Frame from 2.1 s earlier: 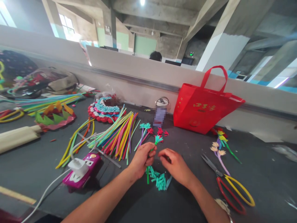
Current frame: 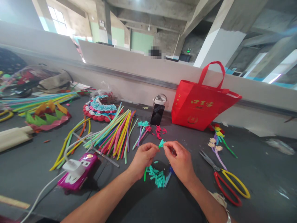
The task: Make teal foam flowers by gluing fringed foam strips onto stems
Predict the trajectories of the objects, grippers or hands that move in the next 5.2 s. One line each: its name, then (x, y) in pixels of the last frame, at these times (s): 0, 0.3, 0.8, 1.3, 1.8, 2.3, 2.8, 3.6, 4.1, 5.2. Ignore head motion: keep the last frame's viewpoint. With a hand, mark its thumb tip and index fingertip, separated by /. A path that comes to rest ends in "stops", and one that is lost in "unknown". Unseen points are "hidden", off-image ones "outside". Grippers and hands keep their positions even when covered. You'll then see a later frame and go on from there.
teal flower on green stem: (159, 148) (159, 148) (159, 148) (159, 149) (158, 146) (155, 143) (154, 141) (153, 139) (156, 142) (158, 143)
blue hot glue gun: (171, 170) (171, 170) (171, 170) (171, 170) (171, 170) (171, 170) (178, 169) (188, 160) (184, 158) (181, 159)
left hand: (160, 148)/(158, 151) (160, 148)/(158, 151) (160, 148)/(157, 152) (161, 148)/(157, 152) (159, 147)/(158, 151) (156, 143)/(157, 148) (155, 142)/(155, 145) (154, 141)/(153, 145) (157, 143)/(156, 147) (159, 144)/(158, 150)
right hand: (166, 146)/(164, 148) (166, 147)/(164, 148) (167, 147)/(164, 148) (166, 147)/(164, 148) (167, 146)/(166, 141) (169, 149)/(166, 148) (184, 178)/(185, 167) (184, 171)/(181, 161) (181, 168)/(171, 164) (179, 173)/(173, 171)

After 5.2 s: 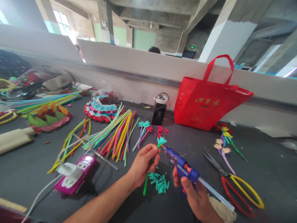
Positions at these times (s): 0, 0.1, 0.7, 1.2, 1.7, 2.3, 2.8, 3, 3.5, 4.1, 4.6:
teal flower on green stem: (159, 146) (159, 146) (159, 146) (159, 146) (155, 142) (148, 139) (147, 138) (147, 138) (171, 127) (177, 128) (177, 128)
blue hot glue gun: (183, 167) (183, 167) (182, 166) (181, 166) (182, 169) (176, 174) (181, 162) stops
small teal petal strip: hidden hidden hidden hidden hidden hidden hidden hidden (191, 128) (186, 125) (183, 126)
left hand: (159, 147)/(159, 153) (159, 148)/(159, 153) (159, 148)/(158, 152) (159, 148)/(158, 153) (155, 144)/(155, 148) (150, 141)/(149, 144) (148, 140)/(147, 143) (150, 140)/(147, 143) (172, 128)/(168, 134) (178, 128)/(177, 136) (177, 129)/(177, 136)
right hand: (181, 179)/(175, 175) (181, 179)/(175, 175) (181, 180)/(175, 176) (180, 179)/(175, 175) (175, 175)/(174, 168) (180, 179)/(182, 174) (159, 166)/(156, 169) (160, 165)/(156, 167) (198, 128)/(191, 128) (193, 126)/(193, 122) (191, 127)/(191, 121)

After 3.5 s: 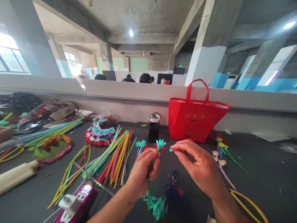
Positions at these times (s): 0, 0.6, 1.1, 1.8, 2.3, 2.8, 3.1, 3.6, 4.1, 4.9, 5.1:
teal flower on green stem: (158, 150) (163, 150) (163, 151) (164, 152) (164, 153) (161, 150) (159, 147) (161, 149) (162, 152) (154, 142) (155, 143)
left hand: (158, 151)/(157, 156) (163, 151)/(164, 158) (163, 151)/(164, 158) (163, 153)/(162, 159) (164, 154)/(162, 160) (161, 151)/(160, 156) (159, 148)/(159, 153) (161, 149)/(160, 156) (161, 150)/(161, 159) (156, 144)/(158, 149) (157, 146)/(161, 149)
right hand: (176, 151)/(172, 150) (174, 148)/(172, 145) (173, 149)/(172, 145) (174, 149)/(172, 147) (174, 150)/(173, 148) (172, 151)/(173, 146) (172, 149)/(172, 146) (172, 149)/(169, 148) (172, 149)/(170, 152) (179, 149)/(179, 149) (180, 151)/(179, 150)

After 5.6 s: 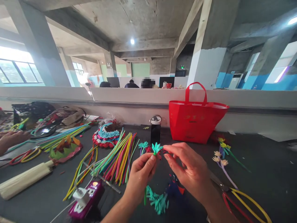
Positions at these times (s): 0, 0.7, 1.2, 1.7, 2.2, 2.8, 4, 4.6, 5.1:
teal flower on green stem: (155, 154) (159, 188) (154, 194) (155, 181) (149, 180) (148, 180) (146, 174) (148, 178) (149, 180)
left hand: (158, 156)/(159, 162) (161, 191)/(164, 197) (155, 195)/(159, 207) (156, 182)/(159, 195) (150, 181)/(152, 193) (148, 180)/(150, 191) (146, 176)/(149, 185) (149, 180)/(149, 192) (149, 183)/(151, 192)
right hand: (169, 156)/(164, 150) (172, 189)/(164, 184) (166, 191)/(161, 193) (165, 177)/(161, 180) (158, 177)/(155, 181) (154, 177)/(152, 180) (157, 174)/(154, 172) (155, 176)/(153, 176) (157, 177)/(156, 183)

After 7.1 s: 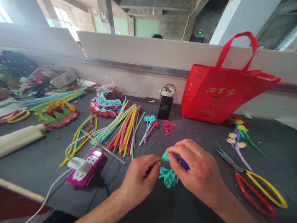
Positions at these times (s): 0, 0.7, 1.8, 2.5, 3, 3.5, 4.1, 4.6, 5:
teal flower on green stem: (162, 159) (163, 159) (151, 146) (149, 147) (150, 149) (151, 149) (148, 147) (155, 153) (155, 153)
blue hot glue gun: (183, 163) (183, 163) (182, 165) (194, 163) (191, 168) (191, 170) (190, 175) stops
left hand: (161, 163)/(164, 170) (161, 162)/(163, 170) (154, 149)/(150, 152) (150, 149)/(151, 154) (151, 150)/(150, 158) (152, 149)/(151, 157) (150, 147)/(148, 154) (156, 154)/(154, 163) (156, 154)/(154, 163)
right hand: (172, 154)/(169, 154) (174, 152)/(173, 156) (181, 161)/(178, 160) (198, 171)/(197, 163) (186, 175)/(184, 169) (183, 176)/(182, 169) (181, 183)/(180, 173) (185, 194)/(182, 180) (184, 191)/(182, 180)

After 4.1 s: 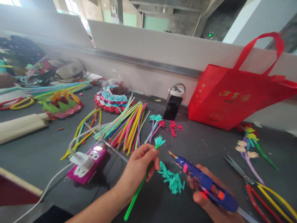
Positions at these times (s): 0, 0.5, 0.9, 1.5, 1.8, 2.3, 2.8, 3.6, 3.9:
teal flower on green stem: (157, 147) (164, 155) stops
left hand: (159, 148)/(156, 155) (165, 155)/(162, 165) stops
right hand: (194, 191)/(190, 179) (200, 205)/(193, 187) (199, 201)/(193, 187) (197, 200)/(195, 193) (197, 201)/(197, 194) (195, 198)/(201, 197) (195, 198)/(200, 199) (195, 197)/(201, 198) (197, 200)/(201, 198)

